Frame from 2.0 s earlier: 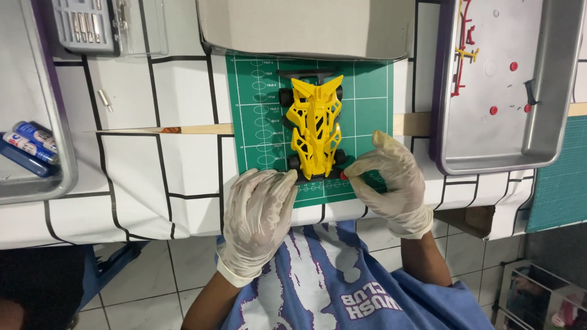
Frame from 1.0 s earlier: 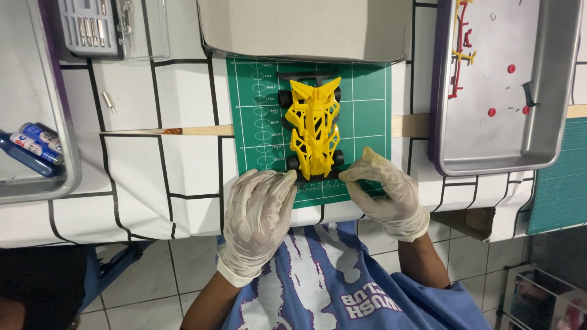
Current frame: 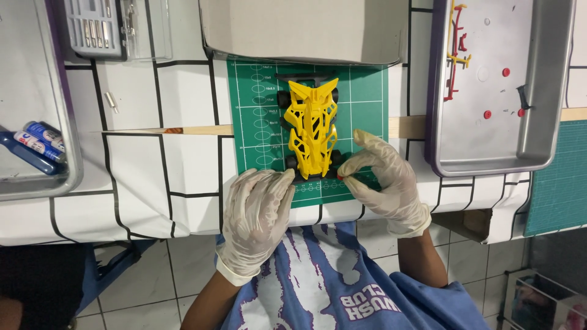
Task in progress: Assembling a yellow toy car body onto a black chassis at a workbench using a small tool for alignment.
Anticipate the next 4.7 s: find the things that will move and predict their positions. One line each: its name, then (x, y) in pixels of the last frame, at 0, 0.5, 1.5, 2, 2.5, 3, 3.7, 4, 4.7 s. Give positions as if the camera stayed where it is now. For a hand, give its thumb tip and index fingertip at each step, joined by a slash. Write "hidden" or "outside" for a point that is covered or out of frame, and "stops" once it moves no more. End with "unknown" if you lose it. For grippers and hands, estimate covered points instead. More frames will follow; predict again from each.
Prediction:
right hand: (343, 179)/(355, 135) (346, 178)/(352, 137) (342, 174)/(343, 159) (354, 175)/(353, 156) (341, 179)/(339, 167) (338, 176)/(336, 157) (344, 179)/(340, 175) stops

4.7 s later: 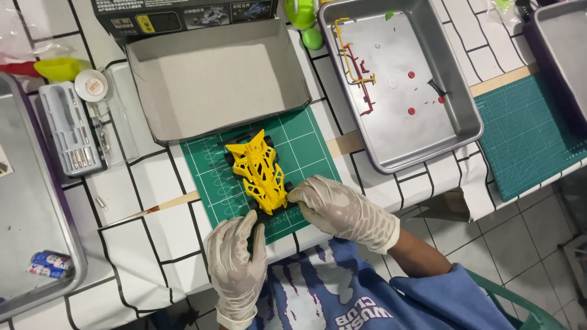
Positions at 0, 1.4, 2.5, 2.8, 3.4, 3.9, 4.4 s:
yellow toy car body: (259, 172) (259, 172) (266, 210) (268, 218) (272, 230) (265, 209) (244, 197)
black toy car chassis: (258, 176) (258, 176) (255, 198) (260, 202) (263, 212) (252, 201) (242, 198)
small red roller: hidden (300, 201) hidden hidden hidden hidden (287, 223)
small black body clip: hidden hidden hidden hidden hidden (278, 212) (282, 161)
left hand: (258, 222)/(253, 216) (275, 227)/(246, 207) (288, 221)/(271, 195) (281, 221)/(261, 199) (275, 216)/(237, 237) (269, 214)/(236, 199) (220, 223)/(226, 209)
right hand: (304, 200)/(292, 198) (312, 153)/(302, 126) (280, 212)/(271, 191) (278, 218)/(278, 205) (275, 217)/(283, 208) (292, 199)/(300, 197) (288, 166)/(282, 160)

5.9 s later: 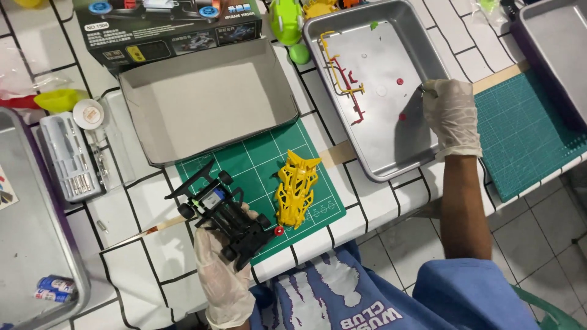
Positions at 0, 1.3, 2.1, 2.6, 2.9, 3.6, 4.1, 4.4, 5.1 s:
yellow toy car body: (295, 189) (295, 189) (295, 189) (295, 189) (295, 189) (295, 189) (289, 178) (234, 211) (235, 225)
black toy car chassis: (225, 215) (257, 202) (257, 204) (240, 211) (246, 206) (233, 213) (248, 205) (236, 210) (237, 218)
small red roller: (279, 230) hidden hidden hidden hidden (276, 240) (288, 234) (283, 239) (279, 248)
black plastic battery retainer: hidden hidden (213, 239) (228, 230) (242, 223) hidden hidden hidden hidden
left hand: (198, 229)/(232, 201) (259, 246)/(254, 221) (259, 240)/(249, 216) (245, 226)/(246, 207) (248, 234)/(247, 217) (230, 223)/(237, 204) (244, 249)/(239, 223) (241, 223)/(244, 196) (258, 233)/(245, 199)
right hand: (427, 89)/(422, 85) (251, 220)/(252, 201) (253, 227)/(253, 223) (249, 224)/(243, 222) (257, 222)/(256, 203) (288, 184)/(302, 152) (313, 166)/(317, 126) (240, 196)/(239, 163) (241, 215)/(224, 195)

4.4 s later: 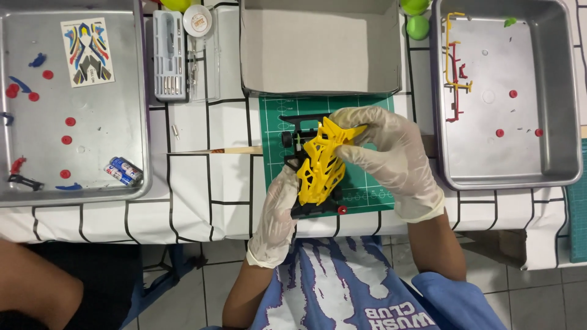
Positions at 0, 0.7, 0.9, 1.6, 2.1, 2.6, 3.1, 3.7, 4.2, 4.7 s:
yellow toy car body: (323, 162) (312, 178) (315, 179) (349, 254) (344, 250) (271, 166) (321, 196) (349, 222) (347, 224) (348, 249)
black toy car chassis: (305, 166) (306, 173) (308, 174) (336, 231) (330, 231) (273, 155) (311, 181) (330, 198) (333, 199) (328, 224)
small red roller: (342, 210) (338, 217) (338, 211) hidden hidden (331, 175) hidden hidden hidden hidden
small black body clip: (350, 144) (350, 144) (350, 144) (350, 144) (350, 144) (350, 144) (387, 152) hidden hidden hidden
left hand: (309, 179)/(316, 156) (324, 195)/(316, 159) (332, 205)/(319, 163) (327, 222)/(322, 201) (326, 219)/(307, 192) (270, 171)/(257, 176) (339, 198)/(308, 173) (335, 220)/(328, 184) (335, 210)/(330, 191) (325, 218)/(329, 197)
right hand: (329, 151)/(338, 119) (323, 170)/(317, 144) (328, 178)/(327, 159) (351, 259)/(349, 212) (345, 257)/(337, 215) (352, 152)/(353, 139) (385, 159)/(389, 156) (360, 212)/(365, 199) (354, 214)/(380, 204) (362, 241)/(369, 222)

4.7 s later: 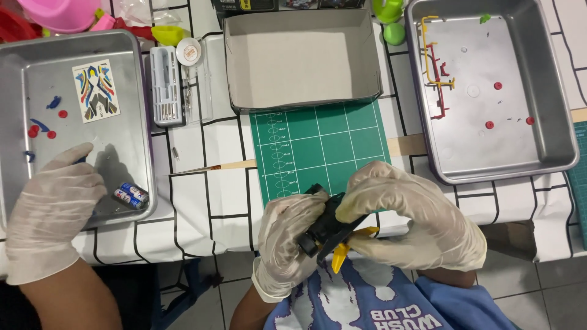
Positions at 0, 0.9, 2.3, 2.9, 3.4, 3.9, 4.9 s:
yellow toy car body: (345, 249) (288, 187) (307, 164) stops
black toy car chassis: (327, 227) (279, 174) (307, 169) stops
blue-handled screwdriver: hidden hidden (96, 164) (81, 171) (93, 171) (357, 185) (349, 181)
left hand: (320, 220)/(325, 201) (306, 197)/(281, 171) (282, 203)/(265, 176) (92, 184)/(77, 184) (105, 182)/(90, 178) (332, 202)/(313, 189) (333, 210)/(317, 176)
right hand: (346, 237)/(347, 217) (407, 164)/(410, 117) (541, 106)/(536, 94) unknown

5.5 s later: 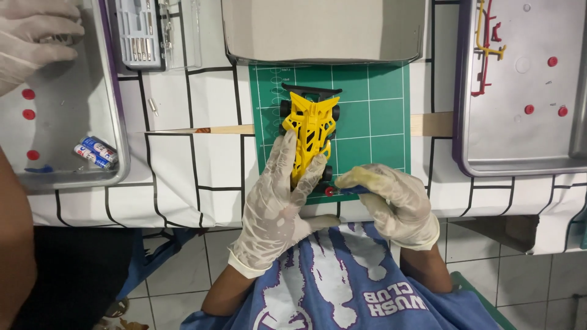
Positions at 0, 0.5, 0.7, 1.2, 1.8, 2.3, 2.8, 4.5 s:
blue-handled screwdriver: (355, 190) (351, 197) (356, 192) (357, 195) (352, 202) (348, 206) (336, 204) hidden
left hand: (347, 220)/(323, 160) (342, 221)/(287, 140) (339, 200)/(321, 154) (346, 218)/(322, 156) (344, 219)/(322, 155) (342, 224)/(322, 162) (325, 236)/(299, 198) (198, 177)/(176, 145)
right hand: (372, 202)/(364, 177) (371, 207)/(361, 194) (363, 192)/(363, 193) (359, 191)/(363, 202) (352, 191)/(356, 190) (349, 188)/(348, 189) (355, 207)/(359, 209) (541, 105)/(543, 91)

